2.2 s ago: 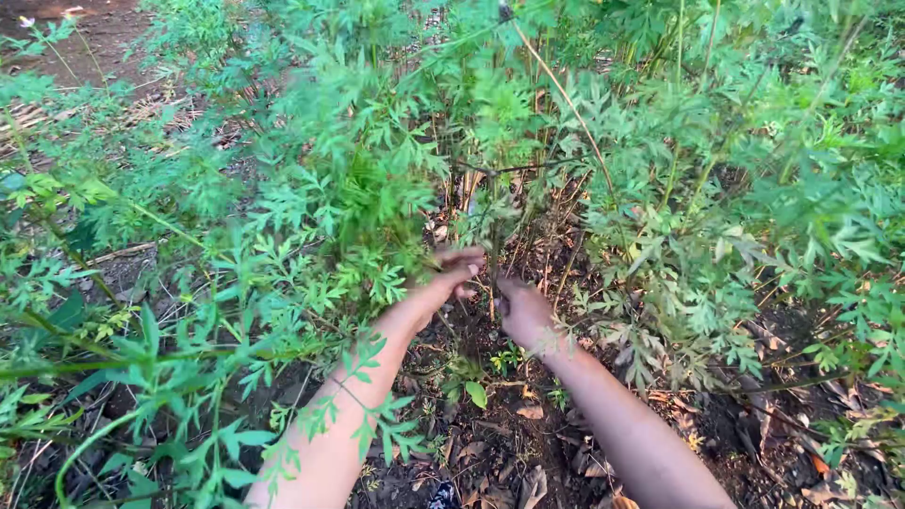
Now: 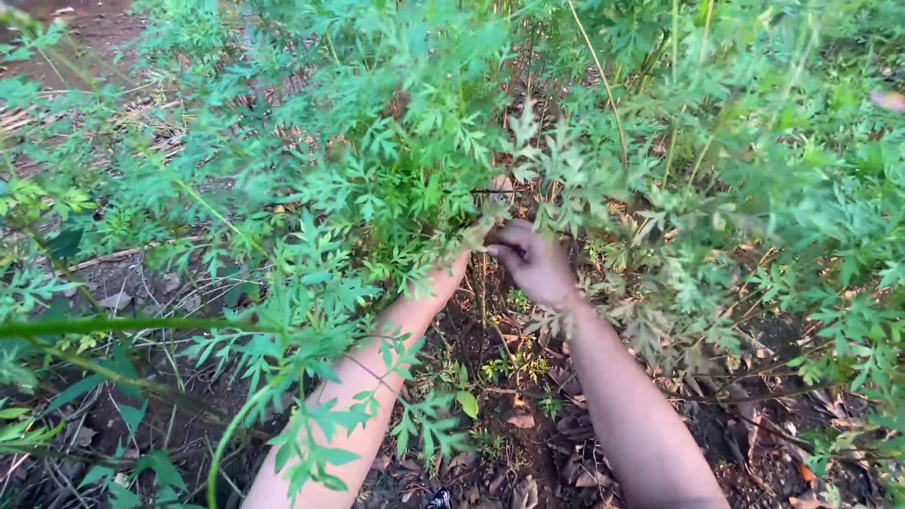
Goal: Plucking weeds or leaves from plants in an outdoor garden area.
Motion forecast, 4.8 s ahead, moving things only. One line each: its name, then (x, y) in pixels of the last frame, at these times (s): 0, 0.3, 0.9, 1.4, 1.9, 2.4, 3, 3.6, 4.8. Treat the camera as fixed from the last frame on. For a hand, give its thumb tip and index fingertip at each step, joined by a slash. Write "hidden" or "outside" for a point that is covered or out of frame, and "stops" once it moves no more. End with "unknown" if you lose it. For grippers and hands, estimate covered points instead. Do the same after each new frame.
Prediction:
leafy cosmos stems with pink flowers: (658, 233) (658, 233) (658, 233) (658, 233) (658, 233) (629, 275) (632, 287) (635, 281) (630, 268)
left hand: (473, 241)/(478, 215) (462, 228)/(472, 217) (444, 249)/(455, 234) (457, 217)/(466, 214) (457, 211)/(460, 212) (486, 265)/(476, 256) (542, 328)/(553, 328) (558, 351)/(560, 336) (550, 348)/(560, 334)
right hand: (499, 248)/(490, 245) (509, 253)/(508, 261) (495, 272)/(501, 273) (489, 281)/(493, 262) (510, 302)/(504, 299) (481, 342)/(478, 334) (570, 365)/(603, 362) (568, 375)/(578, 358) (572, 384)/(566, 367)

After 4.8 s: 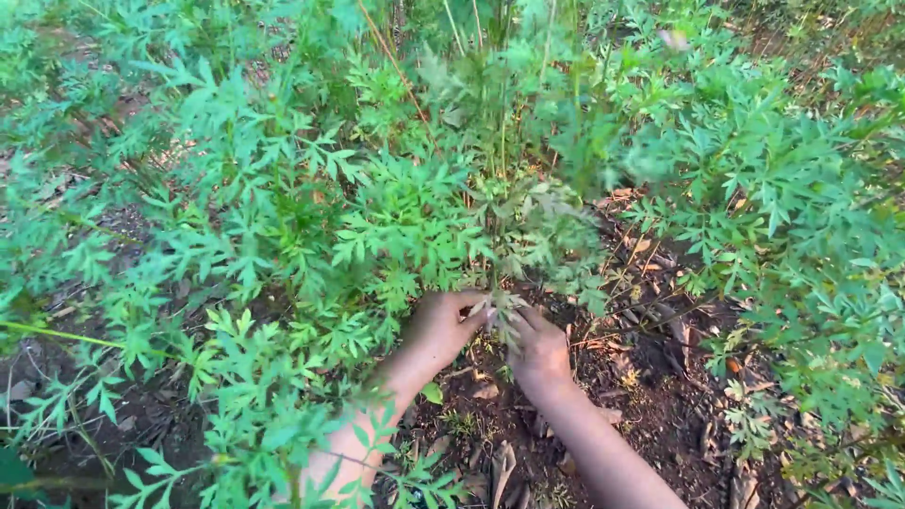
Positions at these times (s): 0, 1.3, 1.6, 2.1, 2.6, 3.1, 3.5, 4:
leafy cosmos stems with pink flowers: (516, 226) (499, 214) (479, 215) (470, 217) (475, 221) (456, 223) (432, 208) (414, 210)
left hand: (482, 313)/(489, 297) (496, 319)/(497, 303) (503, 293)/(497, 292) (485, 304)/(482, 305) (452, 285)/(480, 291) (501, 294)/(485, 305) (469, 299)/(469, 293) (454, 296)/(454, 294)
right hand: (513, 339)/(504, 325) (531, 315)/(528, 313) (542, 327)/(534, 316) (513, 307)/(512, 295) (506, 311)/(512, 302) (545, 289)/(539, 289) (491, 333)/(488, 321) (520, 287)/(515, 282)

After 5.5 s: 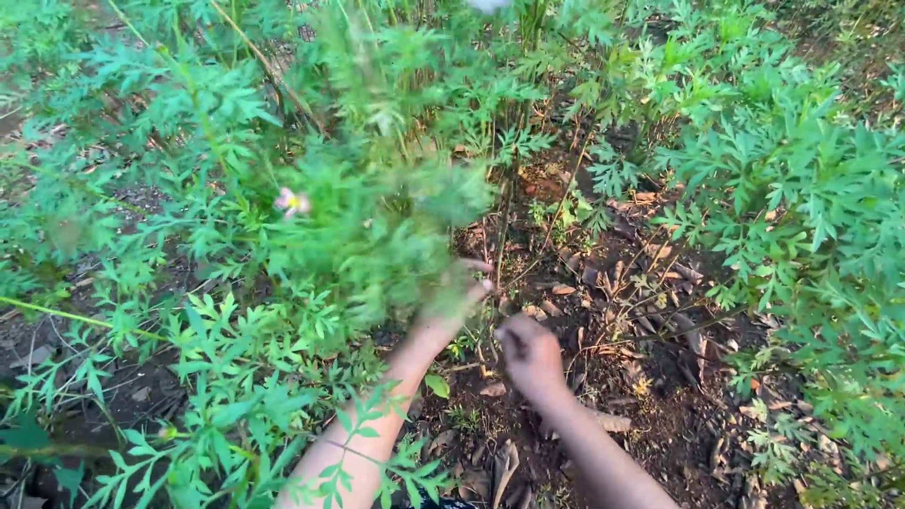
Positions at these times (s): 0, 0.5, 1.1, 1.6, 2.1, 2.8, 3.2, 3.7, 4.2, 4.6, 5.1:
leafy cosmos stems with pink flowers: (396, 212) (360, 219) (363, 208) (346, 195) (351, 200) (386, 189) (382, 186) (353, 193) (338, 211) (317, 204) (291, 226)
left hand: (489, 288)/(487, 272) (473, 270)/(473, 256) (448, 246)/(459, 256) (474, 247)/(464, 225) (457, 245)/(466, 243) (475, 258)/(475, 254) (477, 264)/(471, 259) (454, 262)/(457, 269) (452, 261)/(454, 266) (446, 262)/(443, 251) (436, 276)/(444, 271)
right hand: (501, 333)/(501, 332) (487, 247)/(493, 206) (483, 265)/(476, 258) (489, 259)/(492, 236) (487, 266)/(480, 259) (498, 308)/(490, 299) (476, 312)/(477, 310) (496, 292)/(484, 287) (475, 306)/(476, 290) (473, 268)/(472, 268) (502, 214)/(505, 201)

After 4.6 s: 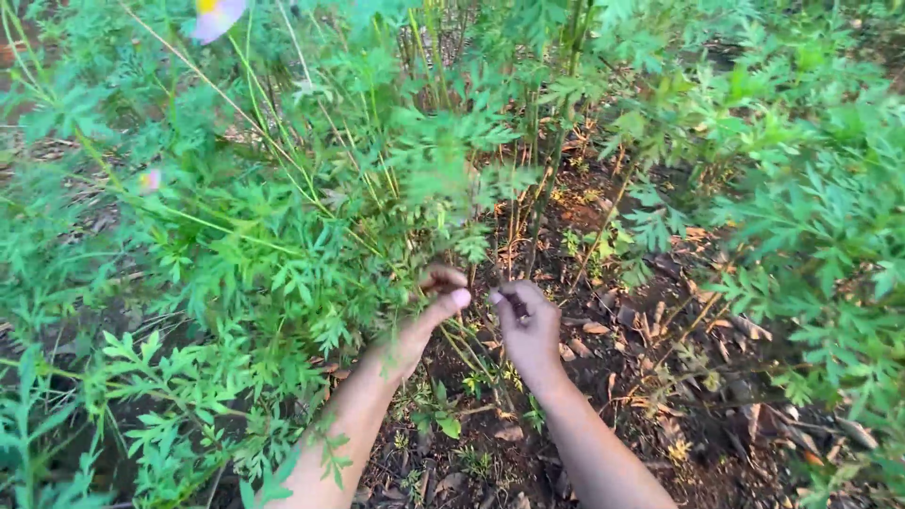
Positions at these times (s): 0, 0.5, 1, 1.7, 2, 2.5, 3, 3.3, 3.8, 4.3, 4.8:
leafy cosmos stems with pink flowers: (325, 233) (301, 251) (349, 245) (261, 230) (297, 198) stops
left hand: (465, 292)/(463, 278) (454, 305)/(464, 299) (479, 378)/(467, 424) (386, 181)/(388, 175) (415, 142)/(415, 123) (428, 153)/(425, 146) (439, 166)/(436, 162) (426, 181)/(432, 177) (427, 163)/(403, 130) (418, 148)/(418, 140) (435, 188)/(436, 159)
right hand: (495, 297)/(494, 298) (528, 246)/(531, 234) (461, 328)/(451, 289) (453, 215)/(472, 164) (438, 147)/(426, 129) (443, 159)/(432, 156) (458, 184)/(444, 169) (463, 192)/(455, 197) (446, 149)/(445, 117) (449, 159)/(436, 151) (459, 163)/(457, 153)

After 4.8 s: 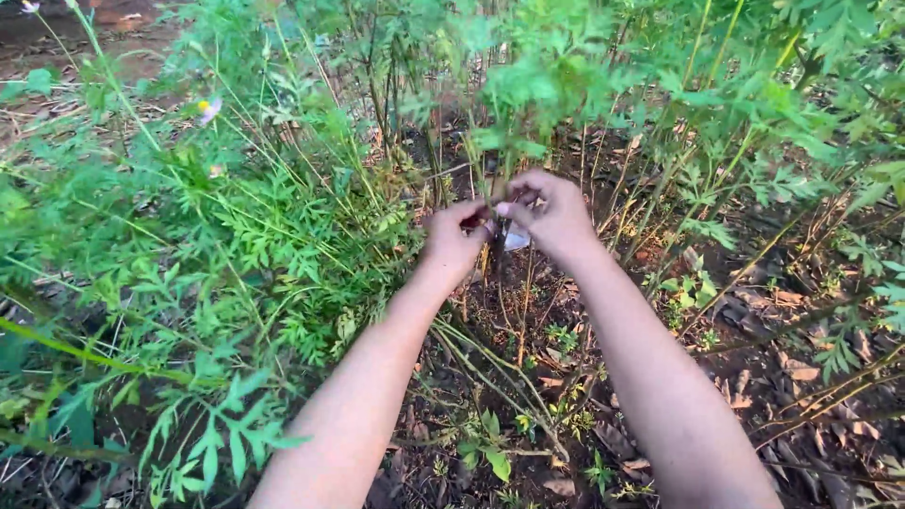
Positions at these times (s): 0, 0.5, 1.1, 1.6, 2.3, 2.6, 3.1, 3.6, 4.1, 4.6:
left hand: (481, 229)/(484, 199) (487, 222)/(488, 212) (479, 229)/(480, 210) (494, 254)/(499, 227) (482, 249)/(484, 229) (475, 250)/(480, 242) (461, 230)/(466, 219) (470, 251)/(477, 249) (477, 259)/(488, 259) (543, 299)/(510, 312)
right hand: (510, 205)/(508, 195) (540, 175)/(528, 173) (518, 249)/(511, 253) (551, 203)/(531, 190) (535, 258)/(522, 243) (509, 271)/(501, 266) (529, 258)/(527, 258) (519, 270)/(513, 267) (516, 282)/(514, 268) (488, 363)/(494, 333)

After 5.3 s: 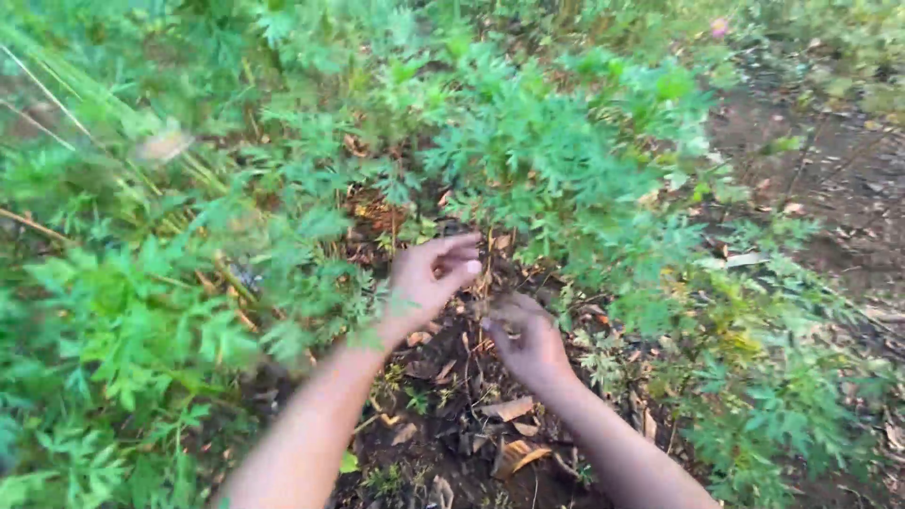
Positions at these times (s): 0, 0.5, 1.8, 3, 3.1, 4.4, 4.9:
left hand: (474, 270)/(471, 240) (510, 246)/(514, 237) (473, 222)/(487, 218) (461, 234)/(471, 219) (459, 236)/(472, 224) (462, 237)/(473, 221) (466, 242)/(480, 224)
right hand: (481, 323)/(478, 319) (541, 256)/(539, 242) (568, 263)/(585, 249) (577, 245)/(581, 262) (546, 266)/(555, 265) (612, 188)/(607, 184) (524, 226)/(526, 207)

